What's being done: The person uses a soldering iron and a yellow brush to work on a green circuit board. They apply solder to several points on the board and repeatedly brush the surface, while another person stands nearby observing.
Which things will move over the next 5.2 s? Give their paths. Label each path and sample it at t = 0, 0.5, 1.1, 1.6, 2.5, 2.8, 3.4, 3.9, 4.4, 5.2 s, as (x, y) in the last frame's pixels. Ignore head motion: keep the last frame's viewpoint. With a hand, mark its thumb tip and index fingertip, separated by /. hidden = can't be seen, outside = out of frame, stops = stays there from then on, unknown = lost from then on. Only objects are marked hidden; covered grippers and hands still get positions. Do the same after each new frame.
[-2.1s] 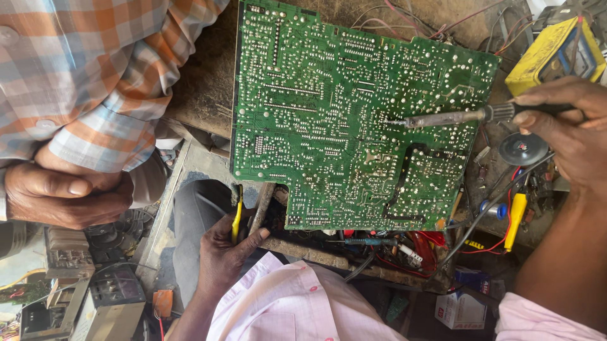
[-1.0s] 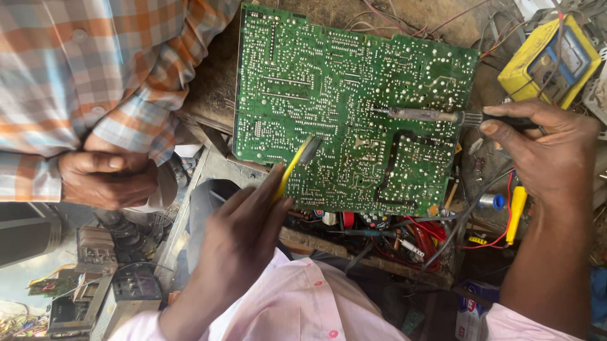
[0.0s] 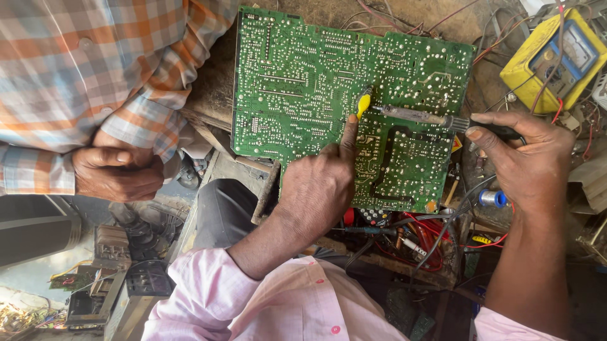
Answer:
soldering iron: (449, 122) (559, 137) (464, 130) (451, 125) (457, 88) (459, 85) (460, 82) (457, 89) (455, 91) (452, 98)
yellow brush: (358, 117) (365, 130) (306, 157) (287, 154) (237, 159) (238, 163) (243, 162) (231, 146) (259, 152) (355, 103)
left hand: (338, 170)/(345, 115) (350, 167)/(358, 162) (304, 181)/(305, 145) (285, 179)/(283, 143) (242, 172)/(214, 137) (241, 177)/(222, 142) (244, 175)/(225, 139) (185, 156)/(132, 112) (268, 179)/(248, 135) (325, 159)/(344, 109)
right hand: (468, 131)/(477, 119) (565, 187)/(575, 182) (492, 141)/(502, 136) (475, 136)/(483, 130) (487, 88)/(495, 72) (485, 82)/(493, 72) (486, 80)/(495, 70) (487, 89)/(496, 74) (480, 92)/(487, 76) (476, 99)/(483, 85)

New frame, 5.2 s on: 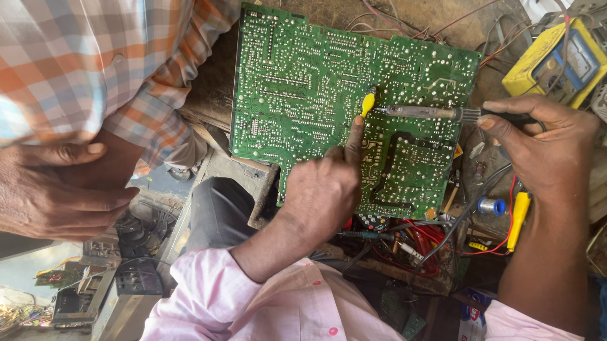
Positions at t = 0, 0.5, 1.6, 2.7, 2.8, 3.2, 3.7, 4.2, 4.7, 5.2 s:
soldering iron: (459, 114) hidden (458, 130) (463, 104) (463, 104) (459, 115) (459, 108) (458, 112) (459, 115) (463, 118)
yellow brush: (363, 115) (363, 119) (226, 168) (229, 166) (230, 166) (230, 166) (230, 168) (302, 149) (364, 112) (264, 150)
left hand: (330, 170)/(352, 121) (348, 198)/(351, 198) (233, 183)/(211, 145) (234, 184)/(226, 149) (235, 182)/(226, 149) (235, 182)/(224, 149) (236, 181)/(221, 146) (305, 185)/(293, 137) (336, 167)/(354, 109) (273, 174)/(237, 95)
right hand: (483, 116)/(491, 102) (586, 158)/(599, 147) (482, 142)/(490, 133) (492, 106)/(504, 94) (492, 106)/(503, 93) (484, 121)/(495, 105) (483, 110)/(494, 95) (483, 117)/(494, 103) (483, 124)/(496, 110) (484, 129)/(495, 119)

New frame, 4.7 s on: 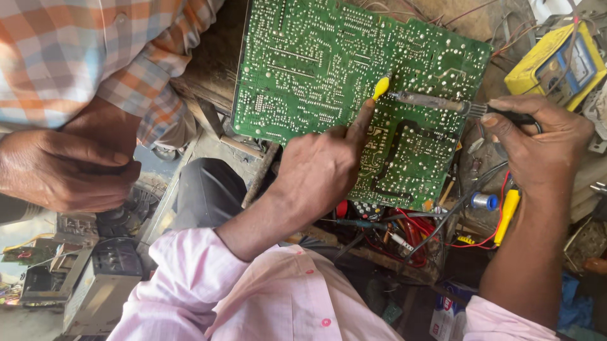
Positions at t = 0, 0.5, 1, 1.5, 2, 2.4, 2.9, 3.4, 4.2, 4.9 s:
soldering iron: (465, 108) (467, 111) (462, 112) (463, 113) (557, 133) (480, 130) (462, 121) (461, 117) (470, 101) (471, 97)
yellow brush: (376, 98) (296, 124) (364, 99) (371, 102) (378, 170) (338, 159) (234, 146) stops
left hand: (342, 152)/(367, 94) (302, 151)/(275, 62) (353, 144)/(351, 101) (334, 161)/(359, 104) (380, 184)/(390, 161) (331, 185)/(346, 144) (238, 161)/(223, 121) stops
right hand: (488, 118)/(501, 104) (486, 124)/(498, 114) (481, 121)/(492, 110) (481, 125)/(496, 112) (590, 158)/(599, 157) (508, 142)/(520, 138) (486, 128)/(498, 122) (481, 125)/(493, 120) (495, 106)/(511, 96) (500, 101)/(514, 90)

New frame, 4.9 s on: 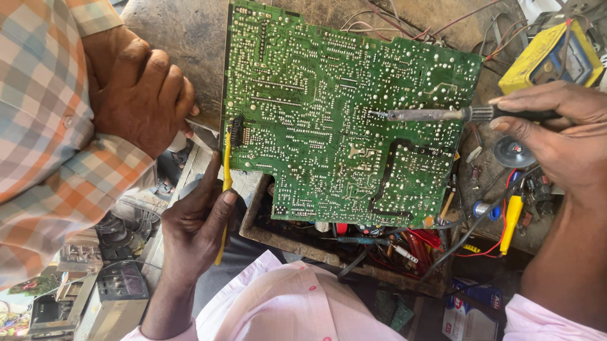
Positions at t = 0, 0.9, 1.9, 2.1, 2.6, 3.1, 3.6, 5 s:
soldering iron: (467, 114) (460, 131) (451, 141) (450, 141) (449, 142) (450, 146) (584, 131) (458, 148)
yellow brush: (228, 182) (227, 182) (226, 181) (225, 180) (266, 175) (363, 123) (365, 132) (229, 187)
left hand: (230, 197)/(215, 158) (230, 197)/(217, 158) (229, 196)/(217, 159) (230, 194)/(217, 157) (270, 204)/(263, 162) (337, 183)/(351, 126) (331, 177)/(336, 191) (233, 200)/(210, 158)
right hand: (497, 117)/(511, 105) (481, 135)/(495, 128) (466, 154)/(485, 144) (466, 153)/(482, 145) (464, 155)/(478, 146) (465, 159)/(479, 153) (588, 183)/(590, 180) (481, 158)/(486, 152)

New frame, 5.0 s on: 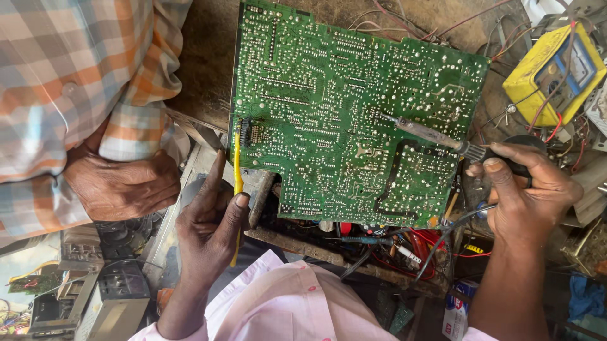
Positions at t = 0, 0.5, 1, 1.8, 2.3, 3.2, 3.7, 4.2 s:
soldering iron: (465, 149) (456, 150) (459, 148) (460, 145) (451, 140) (450, 142) (466, 147) hidden
yellow brush: (238, 186) (240, 184) (240, 183) (241, 183) (250, 187) (305, 161) (372, 119) (344, 78)
left hand: (242, 198)/(219, 157) (245, 198)/(220, 156) (245, 199)/(223, 157) (243, 198)/(226, 157) (251, 205)/(239, 166) (305, 195)/(299, 150) (341, 168)/(362, 116) (328, 123)/(323, 86)
right hand: (489, 159)/(494, 152) (483, 160)/(491, 149) (481, 156)/(490, 146) (479, 158)/(489, 140) (470, 154)/(486, 139) (465, 153)/(479, 144) (494, 163)/(503, 155) outside/(606, 210)

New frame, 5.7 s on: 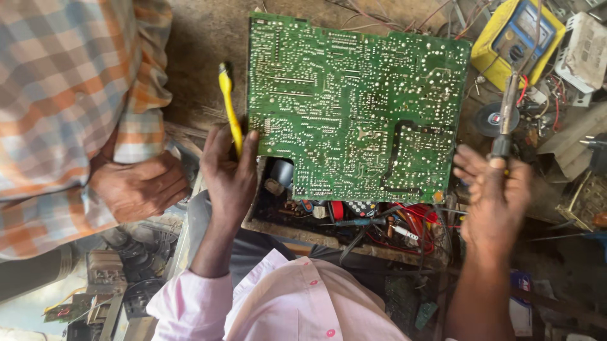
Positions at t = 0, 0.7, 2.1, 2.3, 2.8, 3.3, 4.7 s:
soldering iron: (504, 133) (499, 126) (466, 92) (464, 79) (463, 67) (465, 74) (516, 90)
yellow brush: (235, 130) (232, 78) (233, 78) (233, 79) (233, 78) (231, 79) (395, 158)
green circuit board: (355, 112) (353, 104) (352, 98) (353, 98) (353, 98) (355, 99) (362, 108)
left hand: (254, 135)/(246, 122) (250, 78)/(250, 72) (252, 81)/(249, 81) (251, 82)/(249, 93) (251, 82)/(248, 98) (244, 81)/(237, 90) (364, 164)/(370, 152)
right hand: (501, 157)/(496, 157) (537, 138)/(543, 129) (499, 88)/(499, 82) (497, 71)/(496, 60) (499, 51)/(493, 40) (496, 65)/(490, 54) (523, 102)/(526, 93)

